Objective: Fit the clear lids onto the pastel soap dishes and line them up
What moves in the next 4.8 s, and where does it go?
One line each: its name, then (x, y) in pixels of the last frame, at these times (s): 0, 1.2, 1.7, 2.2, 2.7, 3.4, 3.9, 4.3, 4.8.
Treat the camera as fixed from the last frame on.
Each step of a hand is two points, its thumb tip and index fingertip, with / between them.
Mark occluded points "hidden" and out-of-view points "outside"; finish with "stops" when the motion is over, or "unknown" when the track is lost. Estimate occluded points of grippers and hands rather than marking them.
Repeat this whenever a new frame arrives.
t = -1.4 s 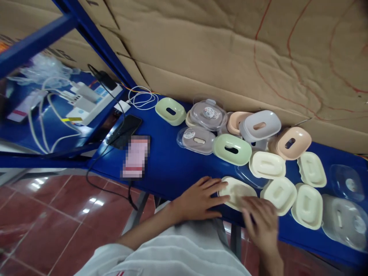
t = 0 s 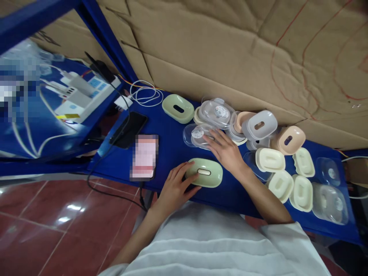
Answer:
green soap dish: (204, 172) (208, 171) (255, 172) (328, 151) (318, 152) stops
clear lid with sticker: (199, 135) (207, 169) (259, 171) (330, 149) (320, 151) stops
lavender soap dish: (201, 141) (201, 141) (201, 141) (201, 141) (201, 141) (212, 148) (214, 143) (197, 135) (199, 140)
cream soap dish base: hidden hidden hidden hidden hidden hidden (215, 161) (215, 161) (205, 161)
clear lid with sticker: (254, 164) (254, 164) (254, 164) (254, 164) (254, 164) (254, 164) (257, 166) (241, 173) (245, 180)
clear lid with sticker: (328, 172) (328, 172) (328, 172) hidden hidden (285, 160) (284, 165) stops
left hand: (197, 185)/(199, 175) (198, 183)/(200, 168) (207, 190)/(210, 172) (206, 185)/(213, 177) (206, 184)/(213, 178) (212, 159)/(215, 153) (210, 155)/(212, 148) (195, 152)/(198, 141) (203, 175)/(209, 169)
right hand: (210, 147)/(204, 137) (216, 187)/(211, 177) (256, 187)/(269, 172) (314, 157)/(338, 150) unknown

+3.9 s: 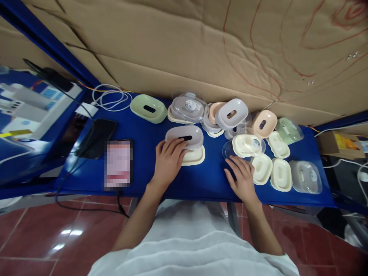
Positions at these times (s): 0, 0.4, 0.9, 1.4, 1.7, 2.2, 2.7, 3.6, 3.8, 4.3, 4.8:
lavender soap dish: (185, 138) (161, 133) (156, 136) stops
cream soap dish base: (191, 156) (191, 156) (182, 157) (179, 157) (178, 156) (178, 156) (178, 156) (178, 156) (178, 156) (178, 156) (182, 157)
clear lid with sticker: (233, 154) (216, 163) (214, 168) (214, 168) (214, 168) (214, 168) (214, 168) (206, 181) (206, 182) (281, 154) (313, 147)
cream soap dish base: (247, 145) (247, 145) (240, 146) (209, 157) (211, 158) hidden hidden hidden hidden hidden hidden
lavender soap dish: (232, 113) (232, 113) (232, 113) (232, 113) (230, 115) (199, 160) (198, 160) (205, 182) (206, 183) (279, 156) (311, 148)
left hand: (185, 151)/(187, 144) (170, 151)/(171, 139) (183, 172)/(187, 165) (186, 173)/(190, 161) (198, 170)/(203, 165) (183, 176)/(185, 168) (187, 173)/(192, 162) (196, 193)/(200, 175) (195, 191)/(200, 175) (194, 185)/(197, 171) (180, 172)/(182, 166)
right hand: (227, 171)/(224, 159) (221, 180)/(215, 168) (233, 159)/(231, 152) (217, 157)/(207, 147) (231, 129)/(229, 120) (195, 176)/(192, 163) (203, 178)/(196, 167) (213, 195)/(207, 188) (215, 195)/(207, 190) (270, 172)/(296, 157) (303, 147)/(320, 149)

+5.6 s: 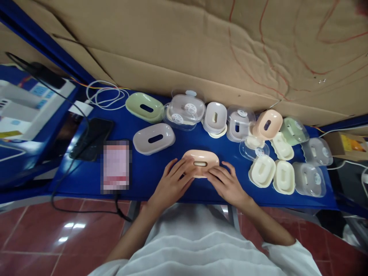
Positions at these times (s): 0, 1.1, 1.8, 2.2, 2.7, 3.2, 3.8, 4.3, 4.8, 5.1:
lavender soap dish: (154, 139) (154, 139) (154, 139) (154, 139) (154, 139) (172, 149) (210, 163) (212, 169) (201, 162) (194, 159)
peach soap dish: (201, 163) (199, 166) (301, 143) (325, 147) (329, 148) stops
clear lid with sticker: (255, 150) (201, 164) (304, 145) (328, 146) (333, 146) stops
cream soap dish base: (262, 171) (262, 171) (262, 171) (262, 171) (262, 171) (239, 173) (217, 176) hidden hidden hidden
left hand: (190, 177)/(198, 169) (195, 178)/(190, 155) (191, 177)/(193, 159) (192, 176)/(197, 166) (191, 174)/(196, 167) (176, 163)/(180, 155) (204, 177)/(208, 173) (202, 181)/(211, 173) (192, 174)/(197, 167) (186, 170)/(190, 163)
right hand: (214, 178)/(202, 173) (205, 179)/(194, 173) (287, 153)/(314, 142) (313, 150)/(338, 146) (319, 150)/(348, 148) (239, 180)/(237, 172) (234, 175)/(242, 159) (214, 185)/(212, 172) (220, 164)/(217, 147) (223, 138)/(225, 123)

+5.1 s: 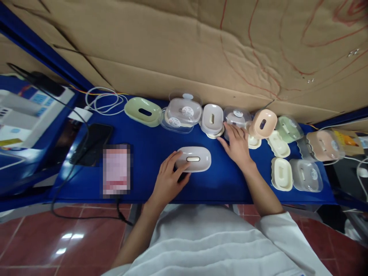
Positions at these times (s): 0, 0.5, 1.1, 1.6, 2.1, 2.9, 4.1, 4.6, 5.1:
lavender soap dish: (193, 159) (188, 155) (189, 155) (189, 154) (189, 156) (179, 157) (147, 144) stops
clear lid with sticker: (237, 120) (236, 126) (235, 128) (241, 124) (190, 155) (178, 154) (146, 142) stops
lavender soap dish: (212, 119) (212, 119) (212, 119) (212, 119) (212, 119) (212, 119) (192, 150) (200, 151) (198, 154)
cream soap dish base: (215, 134) (215, 134) (215, 134) (215, 134) (215, 134) (215, 134) (207, 156) hidden hidden
lavender soap dish: (232, 129) (232, 133) (232, 144) (232, 144) (232, 144) (232, 144) (232, 144) (232, 144) (230, 148)
left hand: (186, 171)/(190, 164) (183, 168)/(185, 160) (184, 169)/(185, 161) (183, 168)/(185, 161) (185, 169)/(177, 149) (175, 169)/(164, 152) (189, 165)/(198, 162) (193, 164)/(201, 156) (194, 168)/(198, 159)
right hand: (220, 138)/(222, 123) (230, 132)/(234, 120) (235, 133)/(236, 121) (237, 135)/(239, 123) (196, 171)/(188, 158) (198, 164)/(194, 146) (219, 155)/(217, 134) (211, 165)/(202, 154) (231, 141)/(233, 127)

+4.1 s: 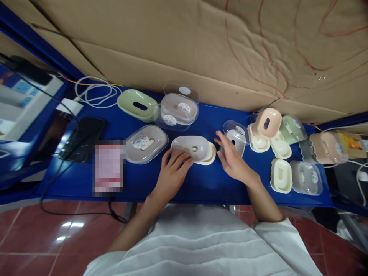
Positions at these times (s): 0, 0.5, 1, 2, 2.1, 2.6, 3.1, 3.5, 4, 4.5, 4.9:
lavender soap dish: (190, 148) (198, 150) (197, 153) (192, 155) (188, 160) (160, 161) stops
clear lid with sticker: (236, 132) (236, 132) (232, 133) (192, 154) (187, 158) (160, 160) stops
lavender soap dish: (236, 142) (236, 142) (230, 148) (230, 165) (230, 165) (207, 165) (202, 171) (202, 169) (201, 169) (201, 172) (212, 159)
nested clear lids with stickers: (178, 111) (178, 111) (178, 111) (178, 111) (178, 111) (178, 111) (189, 116) (219, 120) (226, 120) stops
lavender soap dish: (180, 107) (180, 107) (180, 107) (180, 107) (180, 107) (180, 107) (180, 107) (180, 107) (191, 109) (195, 128) (195, 128)
cream soap dish base: hidden hidden hidden hidden hidden hidden (156, 123) (156, 123) (156, 123) (197, 146) (217, 172)
left hand: (186, 165)/(196, 162) (190, 164)/(199, 156) (191, 168)/(196, 158) (185, 169)/(186, 155) (182, 172)/(181, 159) (184, 186)/(195, 182) (191, 186)/(203, 178) (192, 185)/(203, 177) (190, 184)/(202, 176) (192, 188)/(202, 181) (203, 177)/(213, 172)
right hand: (218, 155)/(217, 134) (209, 165)/(200, 154) (231, 141)/(234, 127) (203, 172)/(189, 166) (202, 174)/(191, 166) (204, 154)/(200, 137) (199, 122)/(200, 109) (221, 124)/(221, 114) (199, 119)/(190, 110) (219, 153)/(211, 151) (230, 175)/(235, 157)

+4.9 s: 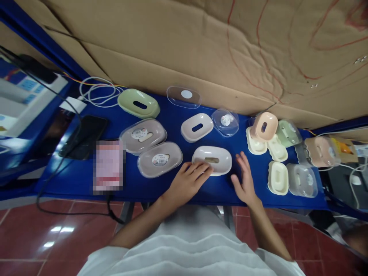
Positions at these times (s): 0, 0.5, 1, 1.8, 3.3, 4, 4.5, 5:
lavender soap dish: (212, 159) (206, 167) (203, 169) (207, 171) (208, 174) (184, 129) stops
lavender soap dish: (197, 127) (197, 127) (197, 127) (197, 127) (197, 127) (205, 119) (213, 169) (199, 175)
clear lid with sticker: (184, 97) (184, 97) (186, 112) (207, 170) (209, 173) (185, 127) stops
left hand: (202, 177)/(212, 172) (199, 183)/(207, 178) (196, 184)/(203, 180) (196, 184)/(200, 168) (197, 185)/(200, 167) (128, 164)/(134, 155) (200, 183)/(213, 176) (192, 188)/(200, 181)
right hand: (229, 175)/(233, 158) (214, 147)/(207, 134) (201, 109)/(194, 105) (211, 189)/(204, 183) (210, 189)/(206, 177) (205, 136)/(201, 122) (235, 164)/(224, 154) (199, 115)/(195, 110)

